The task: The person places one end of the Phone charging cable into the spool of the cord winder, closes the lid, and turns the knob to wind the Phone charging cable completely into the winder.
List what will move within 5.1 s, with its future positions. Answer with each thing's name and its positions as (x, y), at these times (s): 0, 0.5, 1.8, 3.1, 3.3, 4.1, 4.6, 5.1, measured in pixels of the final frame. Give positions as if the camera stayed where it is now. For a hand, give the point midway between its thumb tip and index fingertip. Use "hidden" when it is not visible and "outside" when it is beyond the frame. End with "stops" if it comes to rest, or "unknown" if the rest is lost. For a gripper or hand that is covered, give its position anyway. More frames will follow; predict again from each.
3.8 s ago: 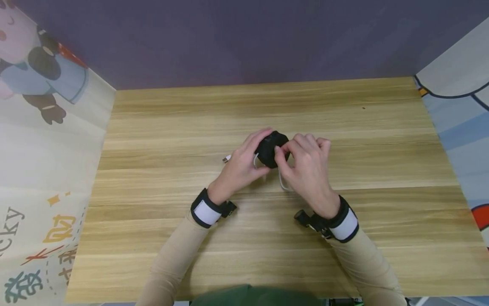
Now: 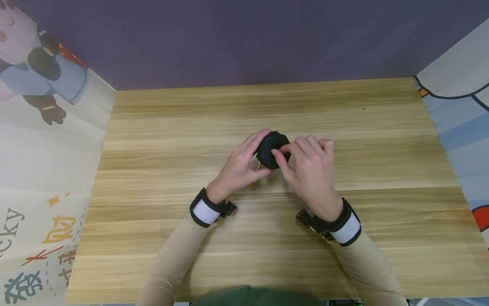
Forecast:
white phone charging cable: (256, 161) (256, 159) (261, 165) (307, 197) (307, 197) (303, 197) (300, 198) (296, 199)

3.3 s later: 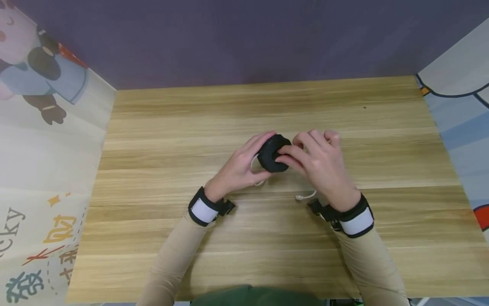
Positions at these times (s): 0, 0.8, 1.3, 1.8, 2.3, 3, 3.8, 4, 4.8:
white phone charging cable: (308, 196) (304, 197) (301, 198) (296, 198) (257, 158) (257, 158) (254, 155) (253, 155) (311, 196)

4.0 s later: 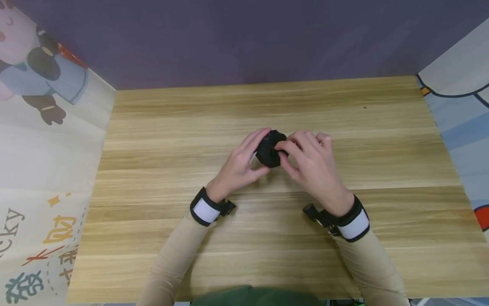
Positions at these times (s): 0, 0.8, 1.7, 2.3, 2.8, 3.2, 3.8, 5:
white phone charging cable: (254, 156) (312, 197) (321, 200) (342, 173) (334, 145) (313, 130) (297, 127) (302, 132)
left hand: (273, 148) (276, 155) (278, 157) (276, 152) stops

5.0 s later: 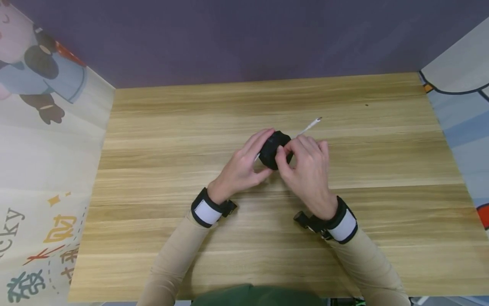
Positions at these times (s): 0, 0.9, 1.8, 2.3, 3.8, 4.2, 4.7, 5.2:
round black cord winder: (275, 150) (270, 150) (272, 159) (272, 155) (273, 149) (273, 147) (273, 147) (269, 149)
white phone charging cable: (303, 131) (305, 128) (253, 160) (250, 160) (253, 158) (253, 157) (253, 157) (248, 156)
right hand: (287, 152) (277, 153) (281, 161) (281, 155) (283, 151) (283, 150) (283, 151) (281, 147)

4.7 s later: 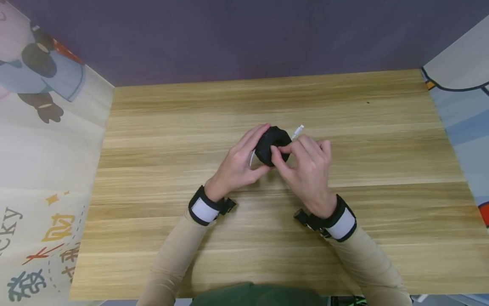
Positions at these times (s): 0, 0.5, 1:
round black cord winder: (273, 146) (269, 148) (272, 163)
left hand: (274, 145) (272, 148) (277, 162)
right hand: (282, 150) (281, 146) (281, 164)

